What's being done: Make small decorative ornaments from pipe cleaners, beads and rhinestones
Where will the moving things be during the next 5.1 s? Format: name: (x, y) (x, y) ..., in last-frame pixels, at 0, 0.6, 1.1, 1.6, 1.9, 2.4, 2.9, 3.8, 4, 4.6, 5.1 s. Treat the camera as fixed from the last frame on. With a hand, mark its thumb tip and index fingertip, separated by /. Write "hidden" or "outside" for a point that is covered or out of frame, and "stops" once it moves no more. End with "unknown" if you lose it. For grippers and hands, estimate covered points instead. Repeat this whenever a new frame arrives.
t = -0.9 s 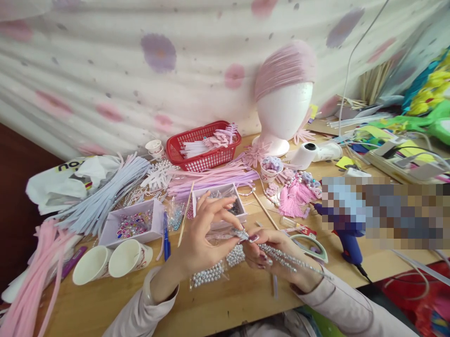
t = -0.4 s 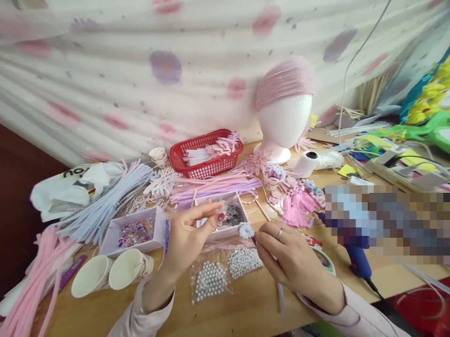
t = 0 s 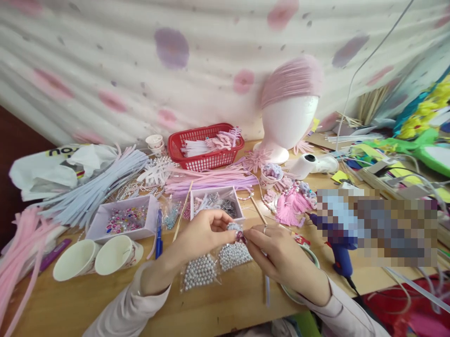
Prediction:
light blue pipe cleaner flower ornament: (236, 229) (235, 235) (242, 235) (241, 236) (240, 240) (228, 225) (214, 187) (241, 213) (243, 214) (243, 212) (254, 226)
scissors with pale green-white handles: (305, 255) (305, 255) (305, 255) (305, 255) (305, 255) (287, 255) (281, 255) (260, 242) (262, 241) (271, 236) (283, 239)
left hand: (240, 234)/(237, 229) (239, 241)/(239, 238) (235, 235)/(240, 217) (228, 221)/(229, 215) (250, 244)/(246, 241) (230, 229)/(228, 220) (225, 190)/(218, 188) (252, 217)/(249, 219) (253, 217)/(249, 218) (250, 213)/(246, 214) (258, 227)/(252, 219)
right hand: (248, 239)/(246, 248) (249, 246)/(253, 261) (250, 244)/(252, 261) (257, 244)/(249, 245) (261, 249)/(251, 252) (284, 250)/(271, 240) (298, 271)/(288, 261) (247, 254)/(240, 217) (246, 255)/(240, 224) (255, 240)/(263, 241) (291, 251)/(290, 245)

